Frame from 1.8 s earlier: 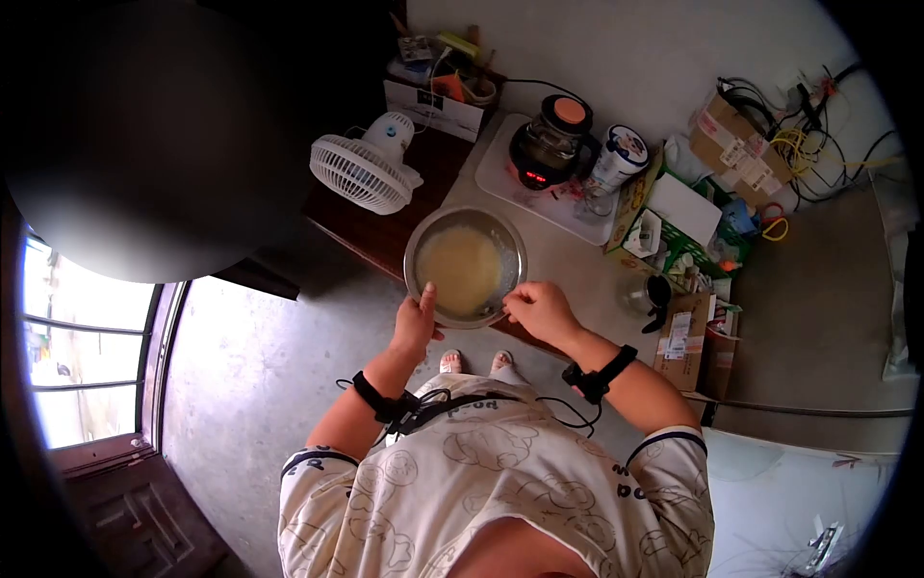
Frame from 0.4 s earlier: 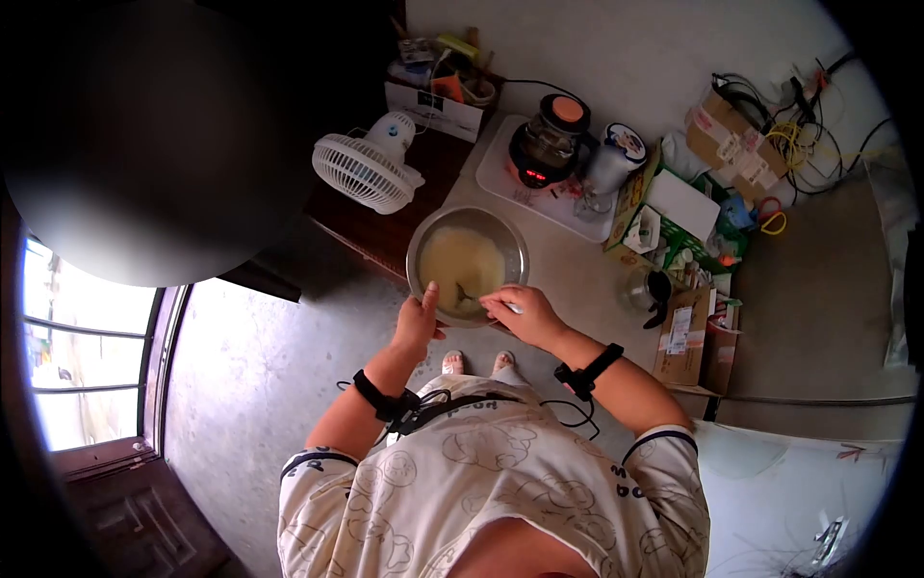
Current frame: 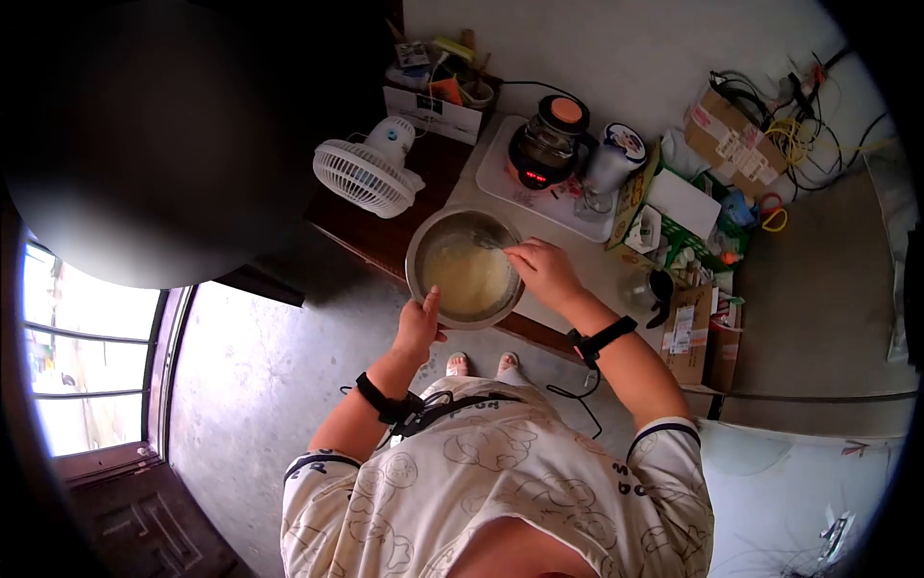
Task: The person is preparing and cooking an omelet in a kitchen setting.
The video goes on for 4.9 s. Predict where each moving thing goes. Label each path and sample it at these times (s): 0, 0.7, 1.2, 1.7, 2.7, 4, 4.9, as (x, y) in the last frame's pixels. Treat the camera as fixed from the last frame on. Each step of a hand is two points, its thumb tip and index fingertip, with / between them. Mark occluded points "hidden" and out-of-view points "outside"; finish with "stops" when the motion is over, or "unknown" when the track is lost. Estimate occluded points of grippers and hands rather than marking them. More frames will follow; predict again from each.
steel bowl of batter: (466, 267) (473, 276) (474, 271) (472, 273) (502, 272) (441, 355) outside
metal spoon: (495, 246) (484, 248) (492, 297) (515, 267) (517, 307) (486, 344) outside
left hand: (436, 282)/(442, 296) (439, 292)/(443, 308) (439, 283)/(445, 297) (442, 287)/(445, 299) (474, 276)/(475, 293) (431, 388)/(446, 391) outside
right hand: (513, 253)/(511, 250) (498, 247)/(493, 240) (501, 293)/(500, 288) (525, 272)/(523, 269) (527, 317)/(528, 312) (504, 348)/(501, 347) outside

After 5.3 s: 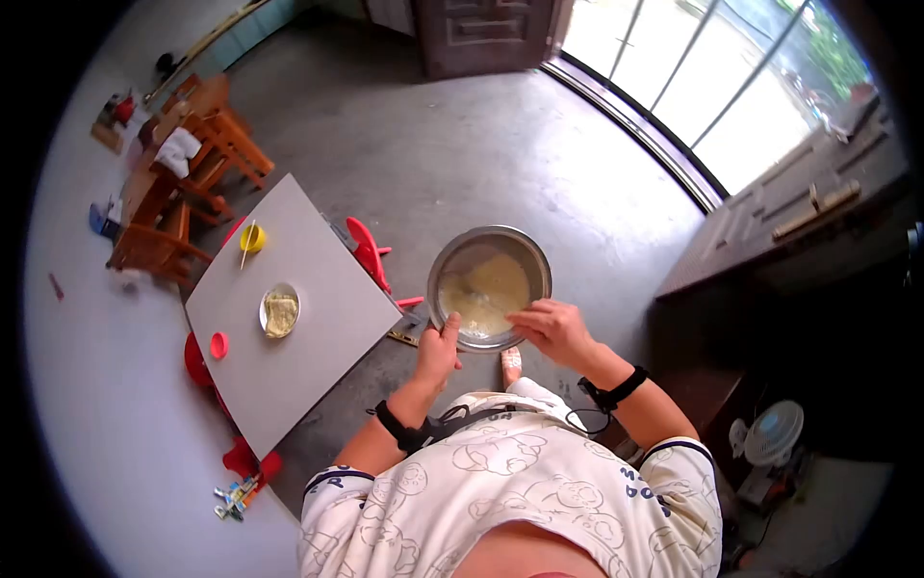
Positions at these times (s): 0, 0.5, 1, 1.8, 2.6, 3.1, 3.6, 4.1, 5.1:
steel bowl of batter: (489, 288) (469, 254) (533, 259) (675, 445) (707, 500) (711, 495) (718, 494) (713, 499) (711, 505)
metal spoon: (491, 309) (511, 263) (560, 266) (672, 486) (695, 522) (700, 517) (708, 516) (704, 521) (702, 526)
glass kettle with orange lid: (724, 547) (724, 547) (724, 547) (724, 547) (725, 545) (729, 548) (742, 551) (731, 543) (733, 547)
left hand: (455, 309)/(458, 321) (444, 280)/(452, 292) (498, 270)/(501, 292) (666, 426)/(650, 432) (710, 487)/(692, 491) (714, 479)/(697, 484) (720, 478)/(701, 485) (715, 481)/(697, 487) (715, 488)/(697, 494)
right hand: (519, 328)/(511, 318) (530, 272)/(525, 270) (580, 288)/(577, 276) (686, 499)/(684, 492) (714, 561)/(714, 567) (719, 565)/(718, 569) (736, 575)/(744, 573) stops

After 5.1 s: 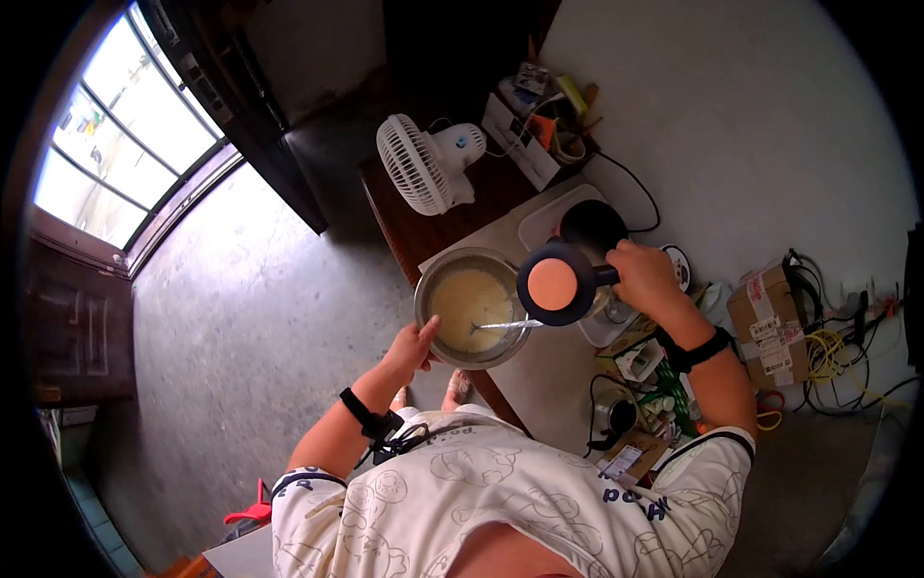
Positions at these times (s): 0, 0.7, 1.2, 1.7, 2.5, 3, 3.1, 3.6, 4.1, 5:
steel bowl of batter: (474, 308) (484, 295) (472, 298) (462, 305) (471, 342) (480, 356) (477, 356) (482, 358) (477, 354) (486, 348)
metal spoon: (505, 325) (521, 304) (509, 307) (498, 308) (501, 351) (510, 366) (509, 365) (512, 368) (508, 362) (517, 358)
glass kettle with orange lid: (564, 285) (625, 233) (617, 221) (612, 226) stops
glass jug with black lid: (614, 416) (614, 416) (614, 416) (614, 416) (614, 416) (612, 410) (611, 415) (540, 434) (536, 422) (546, 419)
left hand: (437, 311)/(443, 334) (445, 301)/(452, 328) (435, 306)/(441, 325) (421, 318)/(432, 334) (436, 341)/(436, 357) (448, 354)/(447, 373) (448, 354)/(448, 374) (447, 359)/(451, 377) (442, 356)/(446, 375) (452, 349)/(454, 366)
right hand: (621, 278)/(619, 265) (656, 260)/(663, 241) (635, 245)/(650, 240) (624, 249)/(642, 248) (601, 444)/(615, 450) (607, 431)/(612, 435) (612, 443)/(620, 447) (562, 453)/(580, 449) (545, 435)/(566, 427) (553, 426)/(573, 419)

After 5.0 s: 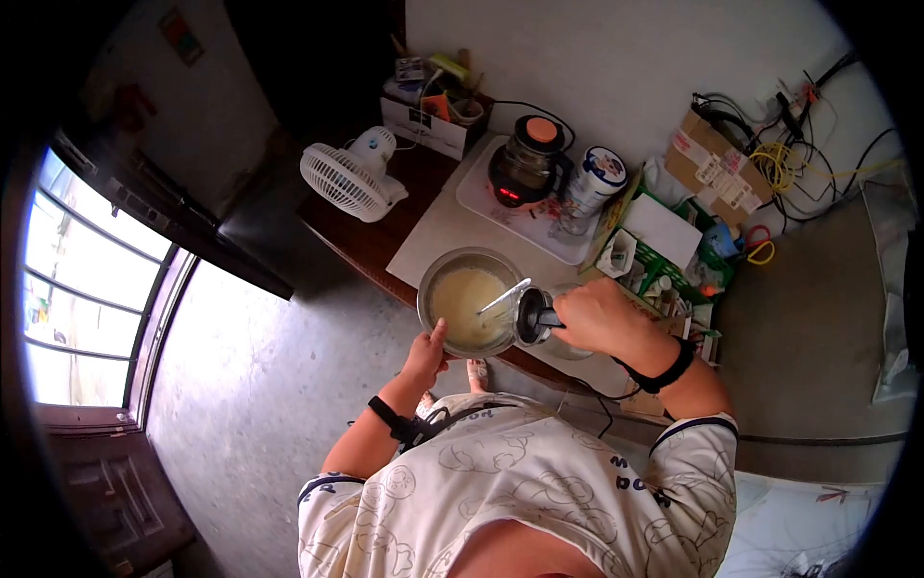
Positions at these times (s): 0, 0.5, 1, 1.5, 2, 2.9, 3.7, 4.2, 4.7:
steel bowl of batter: (472, 302) (469, 296) (456, 295) (452, 307) (431, 313) (318, 392) (291, 433) (314, 459) (310, 461)
metal spoon: (502, 298) (501, 290) (491, 288) (488, 307) (468, 306) (348, 396) (297, 409) (277, 502) (267, 490)
glass jug with black lid: (547, 321) (574, 314) (629, 316) (629, 316) (630, 318) hidden hidden hidden hidden
left hand: (442, 316)/(453, 333) (437, 311)/(449, 327) (420, 314)/(432, 332) (413, 321)/(427, 343) (394, 337)/(406, 355) (302, 424)/(324, 428) (285, 472)/(309, 472) (304, 508)/(331, 508) (306, 515)/(336, 511)
right hand: (559, 328)/(573, 313) (600, 330)/(612, 318) (626, 329)/(641, 329) (625, 331)/(640, 332) (561, 308)/(565, 297) (348, 386)/(353, 380) (282, 348)/(301, 368) (148, 337)/(212, 390) (152, 346)/(205, 397)

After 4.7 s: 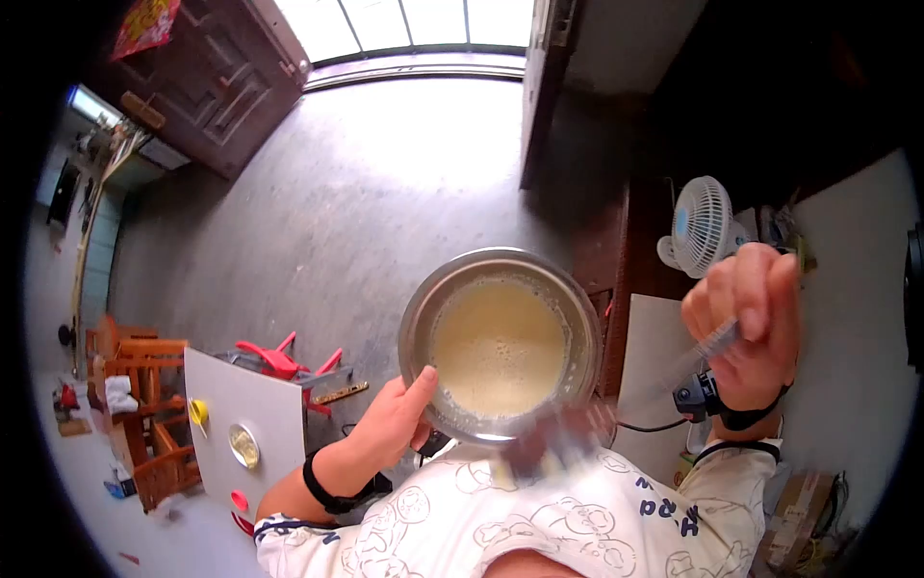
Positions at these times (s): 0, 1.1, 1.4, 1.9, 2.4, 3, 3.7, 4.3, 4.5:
steel bowl of batter: (500, 345) (345, 365) (291, 383) (252, 398) (218, 373) (200, 420) (229, 466) (228, 465) (219, 464)
metal spoon: (621, 407) (353, 346) (308, 400) (221, 390) (205, 359) (195, 414) (221, 464) stops
left hand: (428, 365)/(445, 391) (328, 392)/(360, 402) (288, 407)/(316, 413) (259, 421)/(281, 422) (231, 398)/(247, 394) (215, 435)/(222, 425) (242, 469)/(242, 457) (239, 468)/(239, 459) (228, 464)/(231, 453)
right hand: (795, 256)/(750, 328) (405, 340)/(398, 334) (344, 376)/(344, 375) (243, 377)/(241, 375) (218, 339)/(220, 338) (208, 289)/(208, 285) (261, 175)/(268, 174) (232, 165)/(237, 166) (227, 163)/(231, 164)

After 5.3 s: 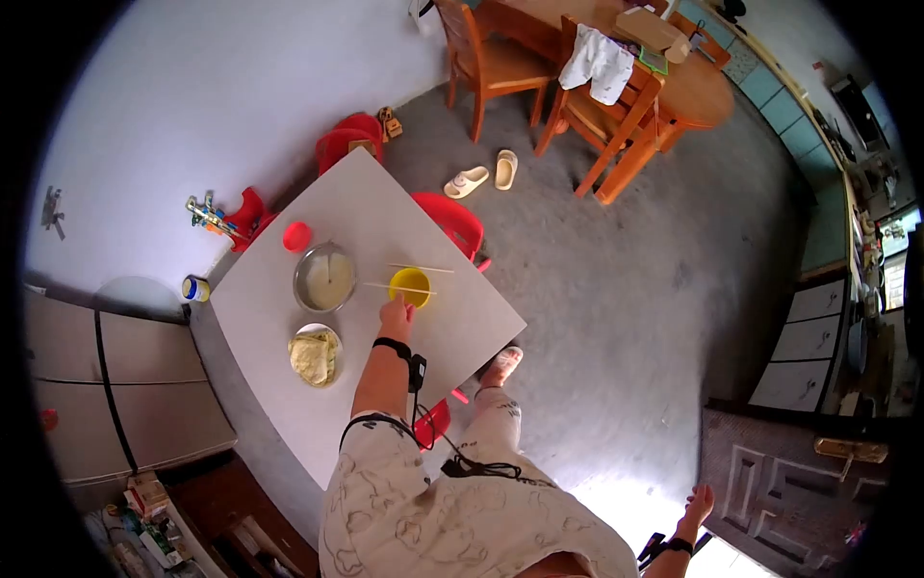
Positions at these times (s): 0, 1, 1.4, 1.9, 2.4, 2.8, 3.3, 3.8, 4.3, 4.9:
yellow plastic bowl: (409, 288) (409, 288) (409, 288) (407, 293) (407, 294) (423, 276) (610, 218) (784, 273) (798, 222) (787, 149)
pair of pale chopsticks: (404, 285) (407, 276) (407, 273) hidden hidden hidden (587, 186) (761, 246) (774, 180) (763, 129)
left hand: (395, 286)/(402, 296) (451, 279)/(438, 282) (446, 284)/(437, 283) (399, 299)/(392, 295) (410, 308)/(404, 306) (416, 291)/(415, 292) (576, 214)/(577, 216) (750, 260)/(736, 256) (765, 189)/(763, 199) (758, 132)/(757, 140)
right hand: (702, 482)/(703, 478) (733, 404)/(735, 403) (725, 396)/(726, 396) (762, 200)/(770, 175) (774, 175)/(792, 122) (715, 245)/(705, 202) (663, 391)/(648, 374) (773, 297)/(764, 288) (789, 244)/(778, 236) (786, 168)/(777, 166)

